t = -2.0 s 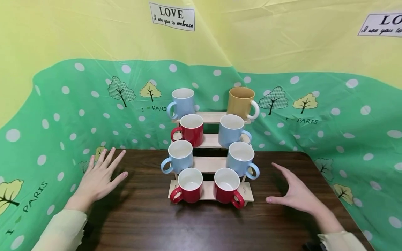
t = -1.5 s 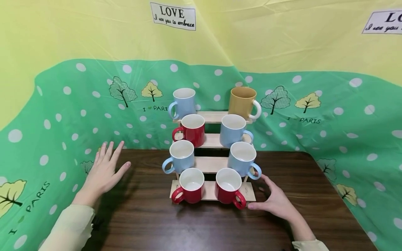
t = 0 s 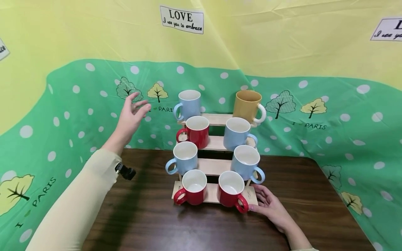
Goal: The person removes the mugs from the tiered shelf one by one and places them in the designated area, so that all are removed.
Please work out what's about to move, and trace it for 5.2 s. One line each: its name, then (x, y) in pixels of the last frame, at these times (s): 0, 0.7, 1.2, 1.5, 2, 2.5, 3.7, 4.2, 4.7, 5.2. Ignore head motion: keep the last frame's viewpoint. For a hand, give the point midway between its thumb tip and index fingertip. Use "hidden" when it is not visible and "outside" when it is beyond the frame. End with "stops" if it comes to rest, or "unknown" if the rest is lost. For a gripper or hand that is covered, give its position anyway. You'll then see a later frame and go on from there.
light blue mug: (190, 104) (190, 104) (190, 104) (190, 103) (190, 103) (180, 102) (152, 128) (153, 140) (154, 148) (157, 154)
left hand: (148, 97) (182, 91) (191, 94) (194, 95) (195, 98) (185, 94) (157, 122) (157, 134) (158, 144) (161, 150)

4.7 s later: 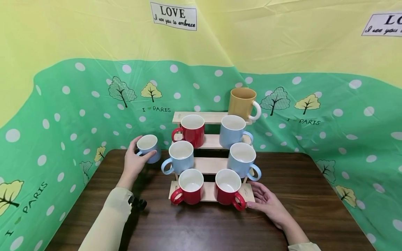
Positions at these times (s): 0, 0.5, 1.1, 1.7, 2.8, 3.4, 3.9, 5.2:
light blue mug: (149, 149) (152, 154) stops
left hand: (153, 144) (156, 150) (158, 152) (159, 152) (162, 165) (169, 178) (174, 184) (178, 190)

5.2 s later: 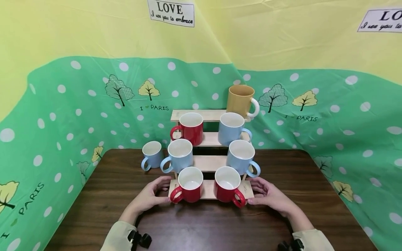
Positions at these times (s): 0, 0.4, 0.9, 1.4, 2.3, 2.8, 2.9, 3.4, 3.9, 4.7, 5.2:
mustard yellow mug with white handle: (241, 100) (241, 100) (241, 100) (241, 100) (240, 101) (241, 101) (241, 101) (247, 96) (258, 91) (277, 102) (279, 117)
right hand: (255, 190) (263, 170) (270, 118) (262, 94) (248, 94) (248, 94) (248, 94) (255, 88) (266, 82) (288, 93) (289, 109)

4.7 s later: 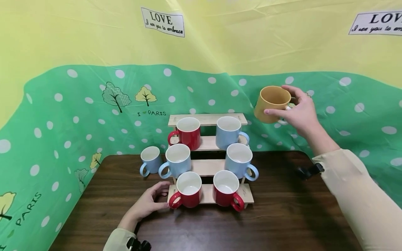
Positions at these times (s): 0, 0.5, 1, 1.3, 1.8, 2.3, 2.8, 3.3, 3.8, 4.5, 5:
mustard yellow mug with white handle: (273, 105) (275, 119) (271, 134) (268, 142) (266, 150) (264, 153) (264, 154) (263, 154) (263, 155) (261, 161) (261, 161)
right hand: (282, 96) (284, 112) (280, 128) (277, 136) (275, 146) (273, 149) (272, 151) (272, 151) (274, 147) (278, 126) (263, 119)

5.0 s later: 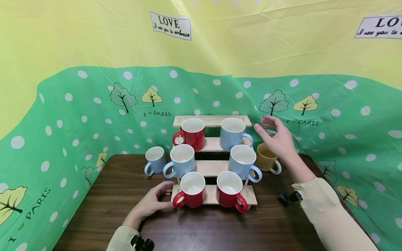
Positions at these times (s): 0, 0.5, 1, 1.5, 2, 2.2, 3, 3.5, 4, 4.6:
light blue mug: (232, 134) (232, 134) (232, 134) (232, 133) (232, 133) (233, 133) (236, 128) (244, 120) (256, 119) (275, 121)
right hand: (267, 121) (252, 121) (243, 126) (238, 127) (238, 127) (238, 127) (243, 122) (252, 113) (264, 111) (283, 112)

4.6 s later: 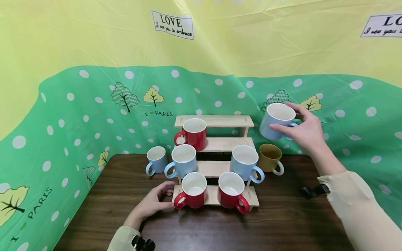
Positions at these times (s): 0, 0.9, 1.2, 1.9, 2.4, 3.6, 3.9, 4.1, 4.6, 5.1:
light blue mug: (278, 121) (303, 131) (303, 137) (298, 148) (297, 154) (295, 158) stops
right hand: (286, 113) (313, 123) (314, 129) (310, 142) (308, 148) (305, 153) (306, 154) (306, 153) (297, 149) (284, 166)

